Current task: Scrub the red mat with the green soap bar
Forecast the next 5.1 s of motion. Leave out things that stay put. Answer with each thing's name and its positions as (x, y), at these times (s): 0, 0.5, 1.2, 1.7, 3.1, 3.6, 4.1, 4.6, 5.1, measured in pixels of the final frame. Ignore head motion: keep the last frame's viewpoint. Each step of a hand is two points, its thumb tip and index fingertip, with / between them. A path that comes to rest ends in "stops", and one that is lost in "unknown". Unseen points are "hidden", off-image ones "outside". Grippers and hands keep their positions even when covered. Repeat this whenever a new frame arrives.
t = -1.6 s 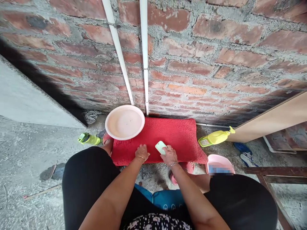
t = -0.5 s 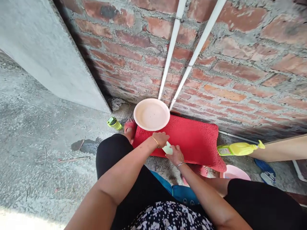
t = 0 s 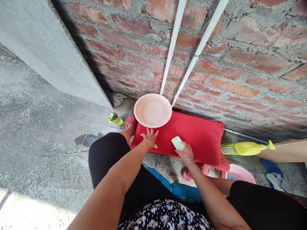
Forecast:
pale green soap bar: (178, 143) (168, 138) (168, 141) (196, 145) (213, 152) (187, 151) (203, 154) (216, 159) (169, 135)
right hand: (177, 149)/(181, 142) (168, 145)/(170, 138) (169, 148)/(170, 141) (191, 147)/(197, 146) (205, 152)/(212, 153) (186, 158)/(191, 152) (196, 157)/(203, 154) (206, 157)/(217, 160) (170, 142)/(172, 134)

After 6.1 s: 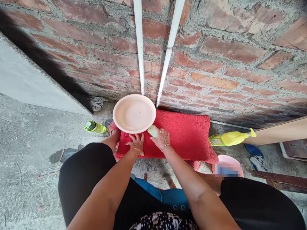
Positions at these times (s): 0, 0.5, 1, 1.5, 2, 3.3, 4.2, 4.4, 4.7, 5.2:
pale green soap bar: (153, 132) (188, 133) (156, 128) (202, 134) (160, 122) (202, 129) (207, 150) (194, 144) (186, 139) (197, 141)
right hand: (151, 138)/(155, 128) (183, 136)/(190, 131) (153, 133)/(157, 125) (195, 132)/(203, 133) (157, 127)/(160, 121) (195, 130)/(203, 129) (200, 148)/(206, 148) (189, 146)/(196, 143) (182, 144)/(186, 138) (191, 143)/(197, 140)

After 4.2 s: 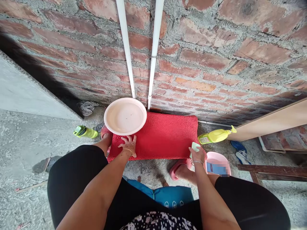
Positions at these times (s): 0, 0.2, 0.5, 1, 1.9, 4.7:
pale green soap bar: (195, 148) (184, 143) (176, 139) (186, 140) (166, 148) hidden
left hand: (134, 158)/(135, 136) (135, 158)/(135, 136) (134, 158)/(135, 136) (134, 158)/(135, 136) (134, 157)/(135, 135) (134, 151)/(132, 135)
right hand: (190, 147)/(195, 146) (180, 145)/(186, 143) (173, 143)/(177, 138) (181, 142)/(186, 139) (165, 155)/(166, 147) unknown

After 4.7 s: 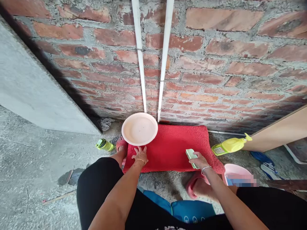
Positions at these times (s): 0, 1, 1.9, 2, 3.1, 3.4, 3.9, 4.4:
pale green soap bar: hidden (167, 134) (174, 130) (165, 130) (200, 134) (206, 134) (207, 137) (203, 129)
left hand: (148, 162)/(145, 146) (150, 152)/(150, 147) (158, 163)/(155, 144) (158, 163)/(155, 144) (156, 161)/(155, 143) stops

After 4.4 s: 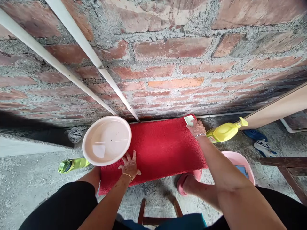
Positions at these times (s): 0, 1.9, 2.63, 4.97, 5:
pale green soap bar: (189, 121) hidden (156, 138) (186, 165) (179, 166)
left hand: (138, 172)/(134, 151) (126, 178)/(116, 162) (126, 180)/(117, 162) (131, 183)/(120, 162) (131, 183)/(120, 162)

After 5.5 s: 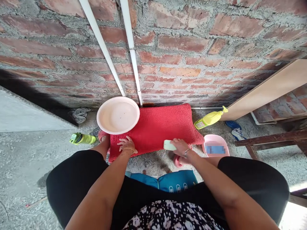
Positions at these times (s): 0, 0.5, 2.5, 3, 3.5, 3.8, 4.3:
pale green soap bar: (170, 145) (169, 145) (204, 139) (203, 138) (202, 136) (190, 135) (189, 133)
right hand: (175, 151)/(170, 144) (176, 149)/(170, 143) (210, 143)/(205, 139) (207, 143)/(204, 138) (205, 141)/(203, 137) (197, 140)/(194, 136) (196, 138)/(194, 133)

